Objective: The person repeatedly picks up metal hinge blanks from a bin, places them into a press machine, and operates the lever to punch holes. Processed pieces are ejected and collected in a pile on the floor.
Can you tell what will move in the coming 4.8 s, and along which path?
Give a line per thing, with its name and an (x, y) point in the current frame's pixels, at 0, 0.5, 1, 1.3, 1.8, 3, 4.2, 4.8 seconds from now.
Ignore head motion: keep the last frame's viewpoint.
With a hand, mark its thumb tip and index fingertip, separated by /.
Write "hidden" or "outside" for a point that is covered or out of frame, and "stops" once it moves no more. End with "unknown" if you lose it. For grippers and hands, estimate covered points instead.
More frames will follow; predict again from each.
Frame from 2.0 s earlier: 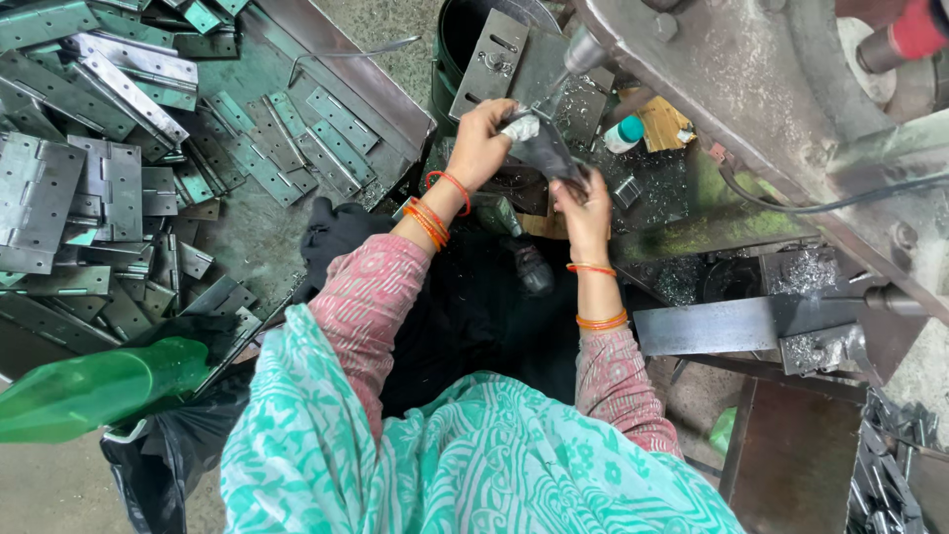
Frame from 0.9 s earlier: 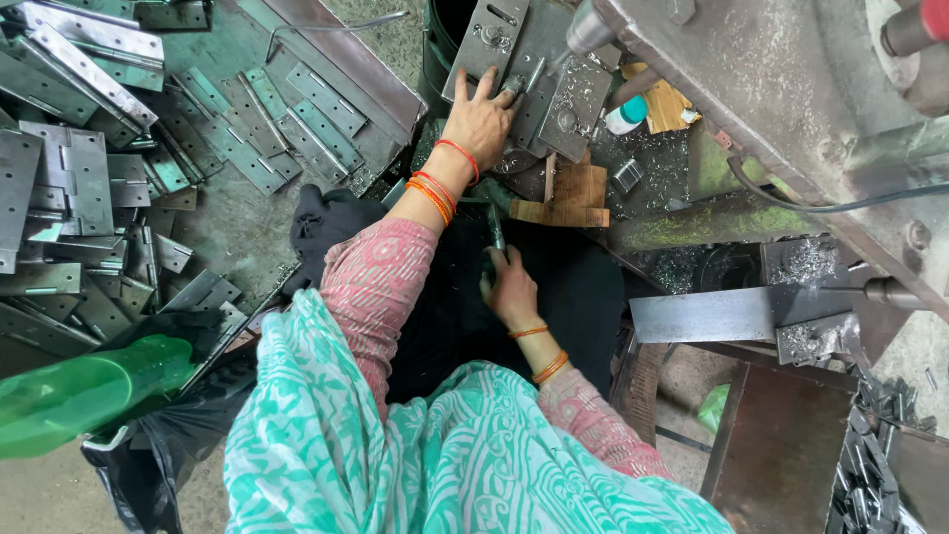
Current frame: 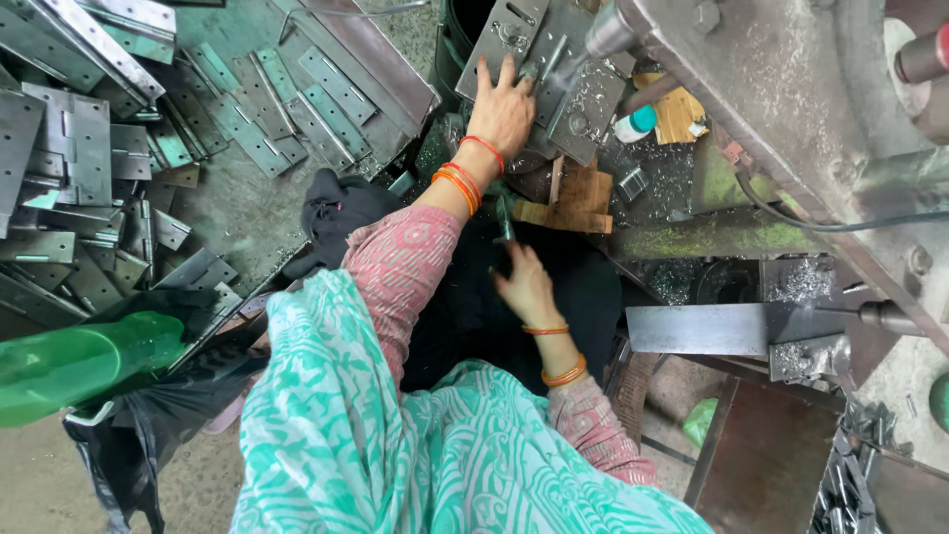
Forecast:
steel butt hinge: (553, 62) (570, 44) (563, 40) (569, 37) hidden hidden hidden hidden
steel butt hinge: (259, 135) (259, 135) (259, 135) (259, 135) (259, 135) (542, 67) (558, 64) (563, 53)
left hand: (524, 109)/(519, 101) (539, 105)/(533, 95) (538, 96)/(529, 82) (531, 92)/(528, 74) (292, 155)/(248, 132) (512, 158)/(518, 136) (526, 129)/(532, 111) (531, 107)/(527, 99)
right hand: (494, 270)/(506, 237) (488, 271)/(493, 242) (490, 271)/(498, 243) (493, 268)/(501, 239) (496, 238)/(502, 219) (507, 242)/(517, 220) (491, 274)/(497, 245) (488, 272)/(496, 243)

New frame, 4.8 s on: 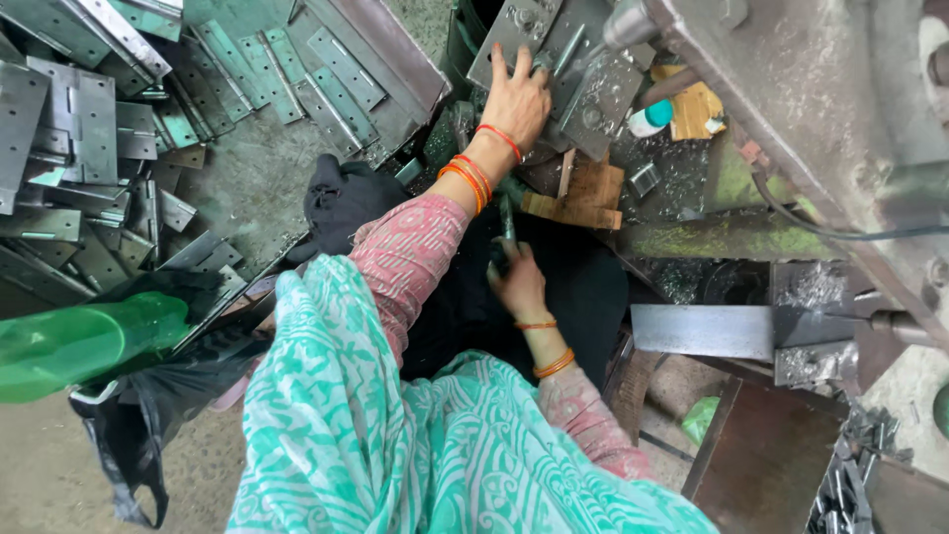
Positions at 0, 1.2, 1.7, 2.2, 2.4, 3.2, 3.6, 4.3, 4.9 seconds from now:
steel butt hinge: (568, 52) (578, 30) (561, 42) (544, 90) (550, 103) (537, 106) (540, 87) (547, 69) (560, 46)
bent metal lever with black grip: (507, 245) (505, 238) (521, 232) (536, 238) (531, 236) (533, 227) (533, 227) (517, 221) (513, 223)
left hand: (535, 106)/(530, 97) (551, 75)/(544, 59) (531, 101)/(528, 87) (515, 141)/(512, 125) (528, 134)/(533, 115) (511, 109)/(517, 74) (512, 131)/(515, 117) (521, 111)/(518, 100) (537, 92)/(532, 85)
right hand: (487, 271)/(496, 241) (488, 265)/(496, 239) (500, 246)/(512, 219) (503, 241)/(516, 218) (504, 236)/(520, 212) (533, 168)/(544, 129) (514, 232)/(527, 195) (506, 245)/(518, 218) (502, 248)/(515, 221)

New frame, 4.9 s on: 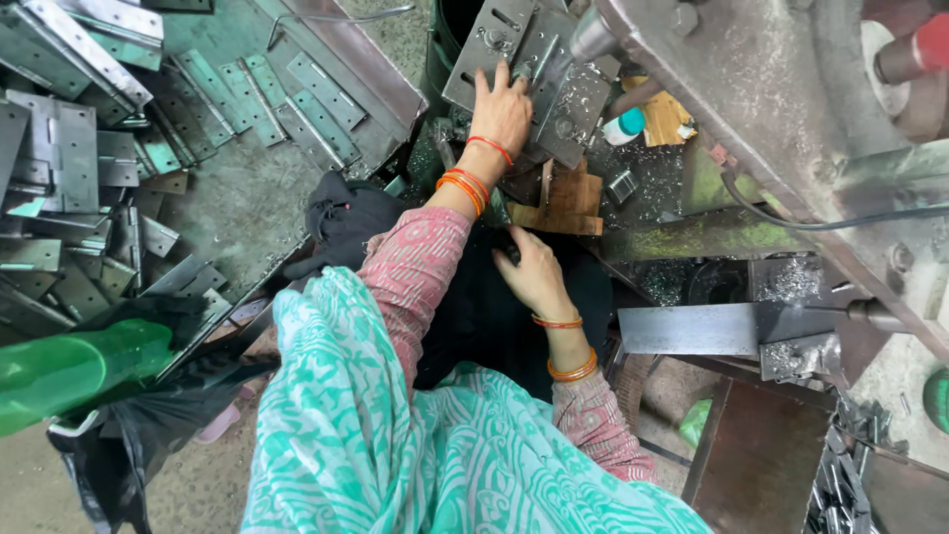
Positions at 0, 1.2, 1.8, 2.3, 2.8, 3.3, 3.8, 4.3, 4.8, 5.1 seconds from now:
steel butt hinge: (544, 62) (557, 43) (560, 35) (562, 34) (539, 39) hidden hidden hidden hidden hidden
steel butt hinge: (317, 131) (317, 131) (317, 131) (317, 131) (317, 131) (317, 131) (317, 131) (317, 131) (242, 225) (319, 246)
bent metal lever with black grip: (506, 233) (502, 232) (497, 240) (503, 241) (489, 251) (478, 253) (474, 239) (478, 242) (498, 248) (501, 251)
left hand: (524, 107)/(518, 100) (537, 78)/(528, 74) (540, 73)/(533, 70) (539, 75)/(530, 73) (487, 73)/(486, 45) (291, 116)/(266, 90) (302, 149)/(261, 127) (246, 152)/(183, 140) (222, 238)/(167, 226) (309, 271)/(258, 245)
right hand: (496, 258)/(507, 231) (496, 256)/(507, 229) (488, 267)/(499, 237) (489, 267)/(498, 240) (475, 272)/(483, 239) (463, 263)/(470, 224) (461, 263)/(467, 220) (464, 258)/(469, 226) (488, 262)/(491, 237) (494, 264)/(499, 237)

